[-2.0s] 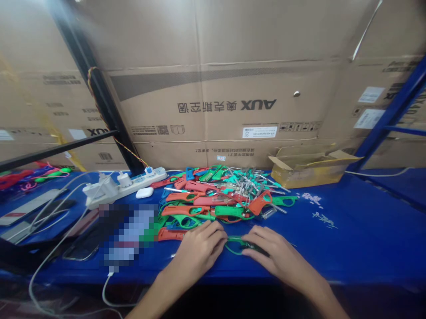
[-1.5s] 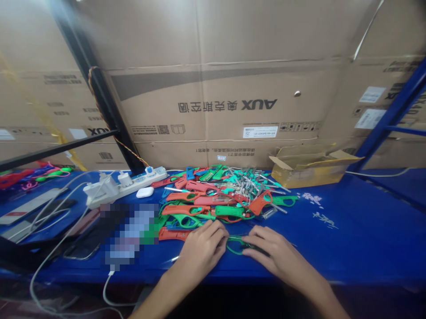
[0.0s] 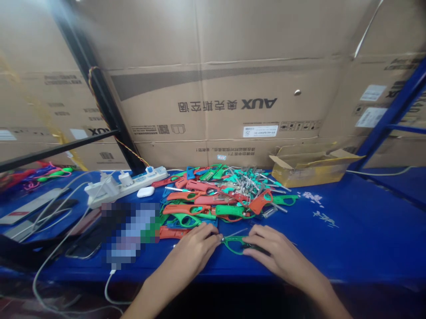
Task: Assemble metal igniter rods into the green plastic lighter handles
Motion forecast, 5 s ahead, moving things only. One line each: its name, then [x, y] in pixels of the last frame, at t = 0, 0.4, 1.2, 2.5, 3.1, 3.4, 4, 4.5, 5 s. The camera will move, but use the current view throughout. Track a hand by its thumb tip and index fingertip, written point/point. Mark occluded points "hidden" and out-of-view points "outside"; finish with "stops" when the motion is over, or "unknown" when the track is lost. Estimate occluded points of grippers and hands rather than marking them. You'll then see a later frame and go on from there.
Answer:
teal plastic trigger: hidden hidden hidden hidden hidden [230, 228] [238, 243] stops
left hand: [219, 241]/[225, 243] [216, 241]/[222, 245] [222, 243]/[225, 246] [230, 196]/[231, 193] [218, 187]/[233, 178] [231, 226]/[233, 225] [235, 244]/[234, 246] [235, 243]/[230, 243] [235, 241]/[232, 241]
right hand: [245, 252]/[241, 245] [245, 252]/[240, 246] [245, 253]/[242, 246] [245, 253]/[243, 247] [244, 253]/[242, 245] [245, 251]/[242, 243] [255, 256]/[247, 253] stops

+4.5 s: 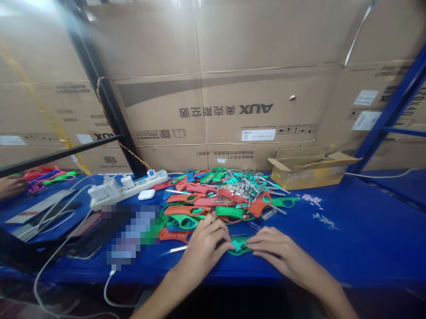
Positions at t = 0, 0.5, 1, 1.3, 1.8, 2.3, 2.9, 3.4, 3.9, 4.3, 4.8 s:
left hand: [235, 245]/[229, 244] [235, 243]/[231, 243] [233, 239]/[231, 240] [234, 238]/[232, 240] [235, 237]/[232, 239] [236, 237]/[233, 240] [230, 236]/[230, 241] [228, 238]/[230, 244] [231, 245]/[234, 242] [221, 243]/[222, 243] [225, 243]/[226, 246]

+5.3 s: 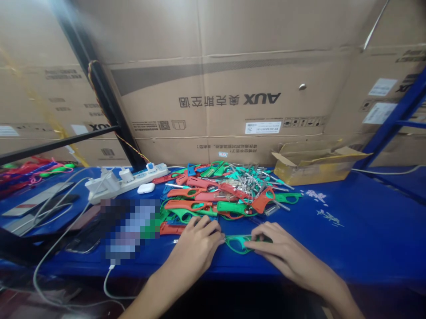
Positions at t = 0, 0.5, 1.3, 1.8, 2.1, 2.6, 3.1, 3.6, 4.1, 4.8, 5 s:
left hand: [223, 238]/[224, 243] [222, 238]/[226, 235] [223, 241]/[230, 238] [227, 238]/[228, 220] [219, 167]/[217, 167] [227, 186]/[231, 187] [210, 177]/[227, 170] [227, 181]/[229, 182] [235, 188]/[236, 189] [240, 184]/[237, 190] [241, 184]/[238, 189]
right hand: [258, 252]/[239, 248] [256, 253]/[248, 249] [254, 256]/[244, 240] [290, 200]/[279, 196] [293, 150]/[290, 156] [296, 186]/[310, 191] [299, 191]/[304, 192] [294, 189]/[303, 192] [298, 189]/[299, 189] [260, 174]/[257, 176] [253, 178]/[250, 180]

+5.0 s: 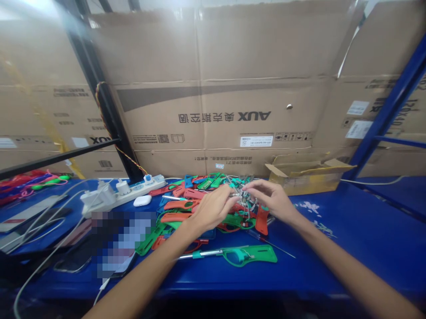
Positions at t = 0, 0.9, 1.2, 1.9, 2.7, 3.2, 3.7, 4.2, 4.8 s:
green plastic lighter handle: [250, 254] [250, 254] [250, 254] [250, 254] [250, 254] [250, 254] [255, 255] [252, 262] [251, 263]
clear lighter fuel tank with valve: [245, 195] [241, 199] [241, 201] [242, 202] [251, 203] [258, 199] [268, 252] [265, 259] [264, 259]
left hand: [237, 196]/[235, 200] [240, 201]/[238, 199] [238, 203]/[240, 201] [237, 202]/[240, 203] [245, 206]/[249, 201] [243, 209]/[243, 194] [248, 254]/[249, 247] [240, 257]/[248, 253] [242, 255]/[246, 258]
right hand: [248, 190]/[246, 191] [244, 197]/[245, 202] [246, 200]/[245, 203] [246, 201]/[245, 206] [241, 208]/[231, 198] [253, 208]/[249, 201] [267, 257]/[260, 250] [262, 266]/[255, 261] [261, 264]/[254, 256]

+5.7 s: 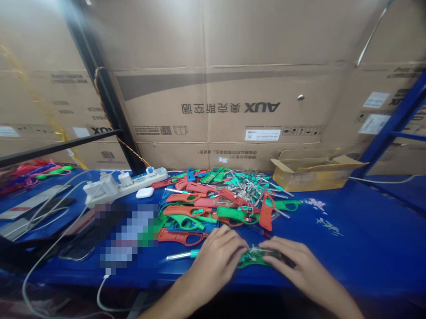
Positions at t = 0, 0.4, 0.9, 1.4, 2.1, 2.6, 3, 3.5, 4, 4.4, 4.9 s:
left hand: [245, 249]/[249, 253] [246, 250]/[248, 254] [246, 250]/[248, 254] [244, 250]/[247, 255] [246, 249]/[247, 254] [246, 248]/[248, 254] [246, 248]/[249, 253] [244, 249]/[247, 254] [246, 249]/[249, 252] [220, 252]/[223, 242] [219, 250]/[223, 249]

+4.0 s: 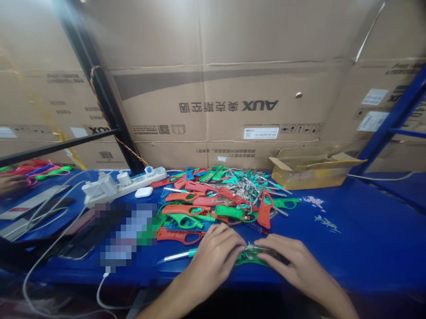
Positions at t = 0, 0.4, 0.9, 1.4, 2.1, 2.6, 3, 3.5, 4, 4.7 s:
left hand: [244, 247]/[247, 250] [218, 250]/[222, 240] [218, 249]/[222, 247] [217, 247]/[221, 248] [216, 252]/[222, 247] [214, 252]/[220, 255] [210, 250]/[216, 256] [209, 251]/[213, 259] [214, 246]/[218, 247] [213, 249]/[216, 257]

